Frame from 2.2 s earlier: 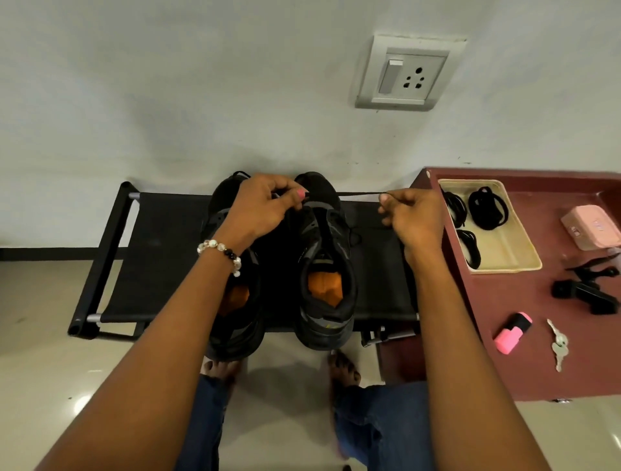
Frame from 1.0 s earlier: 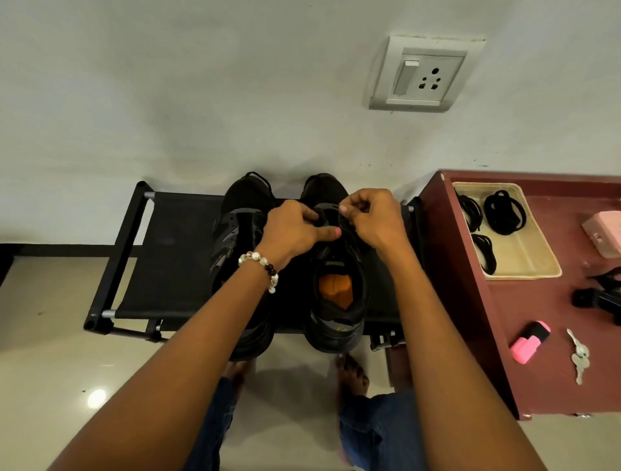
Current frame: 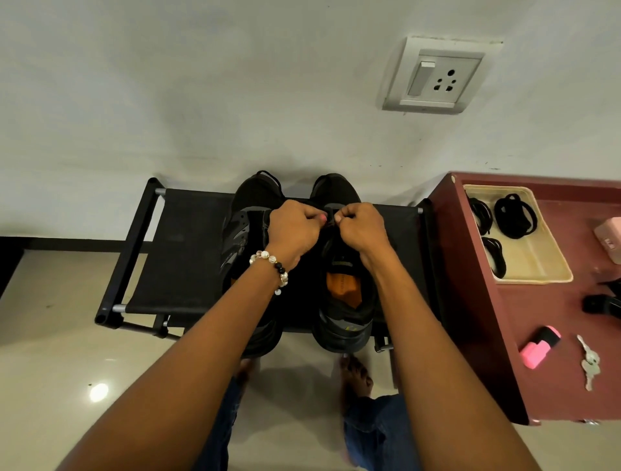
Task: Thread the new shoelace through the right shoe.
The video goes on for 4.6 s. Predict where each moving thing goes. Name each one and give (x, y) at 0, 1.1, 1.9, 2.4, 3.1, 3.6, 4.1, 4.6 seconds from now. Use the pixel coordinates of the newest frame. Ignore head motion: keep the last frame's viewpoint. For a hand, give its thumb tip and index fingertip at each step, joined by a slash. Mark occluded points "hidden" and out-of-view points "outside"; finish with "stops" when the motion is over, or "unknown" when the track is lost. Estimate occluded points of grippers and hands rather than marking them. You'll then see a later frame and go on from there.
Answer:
black shoelace: (330, 218) (323, 216) (326, 225) (283, 164) (326, 219) (320, 213) (289, 183) (323, 220)
left hand: (324, 214)/(325, 212) (310, 200)/(320, 212) (322, 222)/(314, 231) (271, 120)/(278, 130) (327, 221)/(318, 218) (311, 202)/(302, 211) (281, 159)/(282, 164) (323, 222)/(307, 229)
right hand: (334, 217)/(325, 224) (337, 248)/(363, 252) (345, 249)/(357, 250) (354, 254)/(360, 259) (354, 252)/(359, 258) (357, 252)/(361, 257) stops

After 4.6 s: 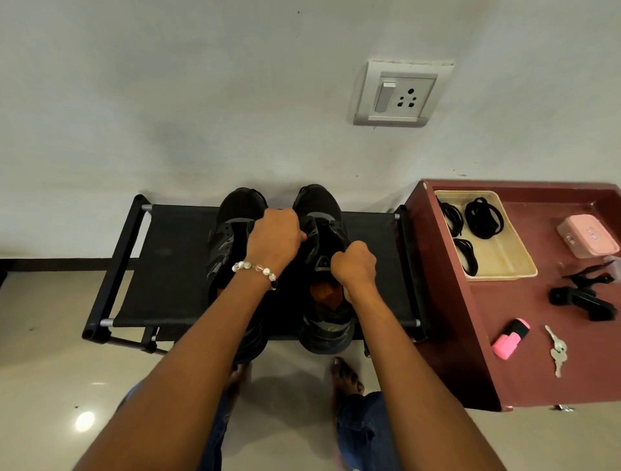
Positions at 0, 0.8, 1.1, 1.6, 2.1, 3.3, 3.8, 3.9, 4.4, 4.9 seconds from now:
black shoelace: (304, 228) (306, 223) (304, 218) (313, 186) (311, 188) (315, 191) (331, 205) (331, 206) (331, 227) (335, 228)
left hand: (304, 230)/(289, 237) (301, 221)/(298, 222) (295, 215)/(293, 231) (299, 170)/(319, 165) (293, 174)/(306, 171) (261, 175)/(259, 180) (332, 208)/(335, 194) (332, 207)/(333, 200) (324, 224)/(324, 227) (328, 226)/(327, 229)
right hand: (340, 255)/(342, 259) (338, 255)/(341, 258) (339, 256)/(343, 259) (284, 228)/(288, 220) (295, 209)/(299, 202) (374, 200)/(369, 207) (334, 201)/(340, 208) (335, 201)/(340, 209) (338, 241)/(338, 237) (343, 239)/(336, 233)

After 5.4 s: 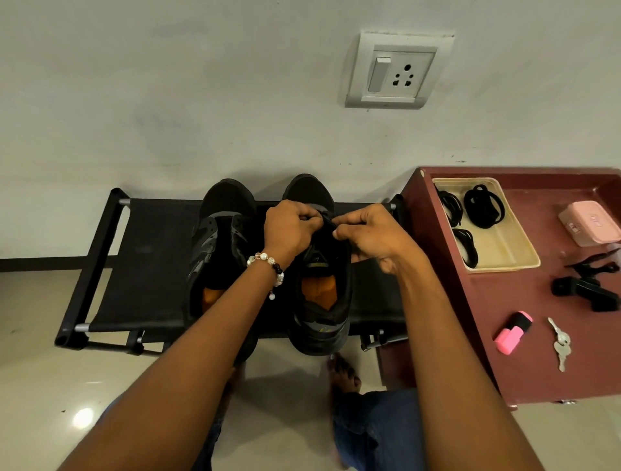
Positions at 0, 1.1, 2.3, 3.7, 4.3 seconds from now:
black shoelace: (327, 220) (337, 215) (352, 217) (356, 210) (342, 229)
left hand: (318, 219)/(321, 218) (331, 222)/(321, 209) (303, 255)/(282, 239) (306, 249)/(289, 243) (304, 248)/(276, 228)
right hand: (333, 233)/(326, 226) (357, 203)/(347, 212) (339, 218)/(345, 215) (340, 208)/(349, 211) (346, 221)/(339, 222)

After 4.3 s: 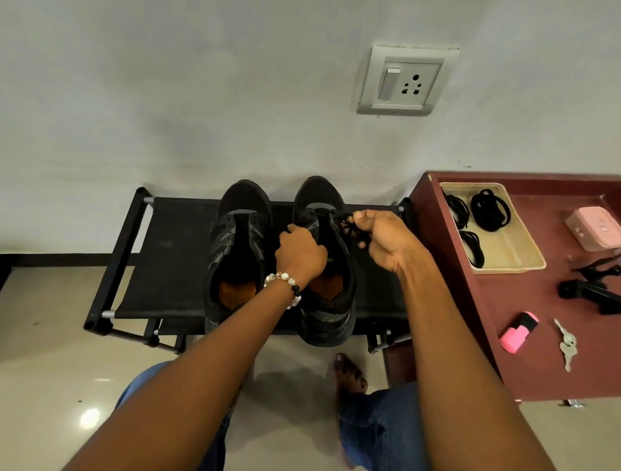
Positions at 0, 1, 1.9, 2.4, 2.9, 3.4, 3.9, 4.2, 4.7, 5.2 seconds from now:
black shoelace: (352, 228) (326, 214) (318, 220) (317, 220) (317, 222) (287, 199) (307, 220) (280, 178) (313, 220) (293, 196)
left hand: (315, 246)/(289, 227) (327, 237)/(312, 219) (327, 226)/(323, 231) (311, 219)/(310, 214) (295, 206)/(293, 221) (279, 162)/(286, 165) (302, 228)/(298, 236) (273, 164)/(279, 166) (317, 225)/(308, 228) (282, 185)/(286, 192)
right hand: (356, 220)/(350, 221) (335, 214)/(327, 210) (325, 228)/(321, 229) (316, 223)/(318, 229) (317, 236)/(335, 224) (340, 263)/(344, 261) (337, 258)/(339, 261) (340, 258)/(339, 260) (336, 257)/(335, 258) (339, 253)/(341, 253)

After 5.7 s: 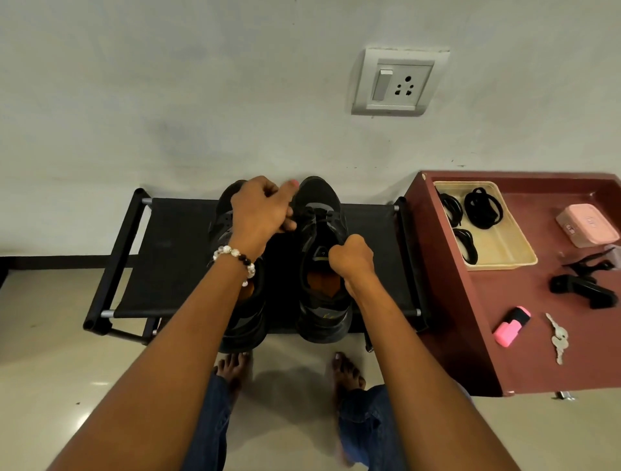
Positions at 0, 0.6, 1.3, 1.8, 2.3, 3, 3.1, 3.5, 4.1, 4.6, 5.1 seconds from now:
black shoelace: (299, 212) (305, 217) (303, 204) (297, 175) (350, 202) (329, 207) (329, 201) (324, 218) (330, 222) stops
left hand: (293, 183)/(284, 198) (299, 216)/(294, 213) (305, 185)/(306, 189) (277, 166)/(288, 152) (279, 192)/(286, 180) (312, 202)/(313, 175) (332, 211)/(336, 187) (321, 207)/(319, 211) (323, 220)/(325, 228) (323, 221)/(327, 222) (326, 221)/(331, 223)
right hand: (336, 251)/(338, 251) (335, 251)/(336, 252) (324, 239)/(330, 238) (319, 209)/(313, 218) (375, 181)/(362, 194) (334, 205)/(339, 208) (331, 199)/(336, 205) (318, 230)/(331, 220) (333, 229)/(333, 237) (332, 218)/(332, 219) (334, 219)/(335, 219)

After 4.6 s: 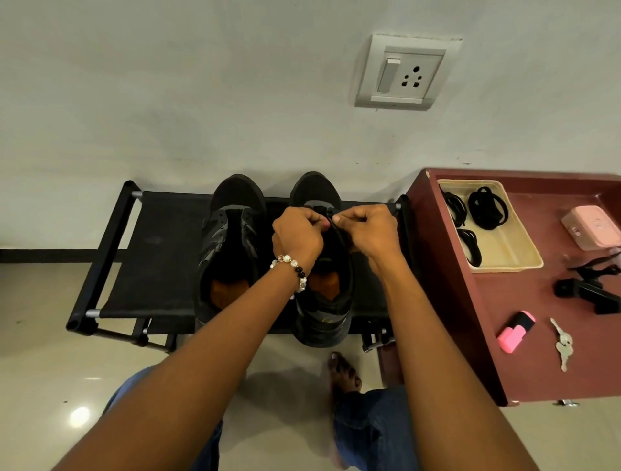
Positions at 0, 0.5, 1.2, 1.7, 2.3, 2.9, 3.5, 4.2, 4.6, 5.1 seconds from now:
black shoelace: (331, 219) (333, 221) (390, 208) (370, 204) (353, 210) (342, 224) (357, 235) (358, 254) (318, 222) (312, 225)
left hand: (322, 219)/(327, 220) (325, 219)/(331, 221) (336, 249)/(297, 223) (326, 250)/(296, 238) (318, 249)/(295, 238) (315, 248)/(296, 238) (312, 247)/(296, 241) (328, 235)/(309, 216) (318, 231)/(306, 215) (323, 238)/(307, 219)
right hand: (332, 216)/(332, 217) (334, 216)/(335, 217) (421, 186)/(417, 186) (380, 191)/(368, 199) (357, 202)/(355, 204) (334, 222)/(336, 230) (362, 219)/(354, 224) (341, 212)/(332, 206) (325, 220)/(324, 223) (319, 224)/(315, 222)

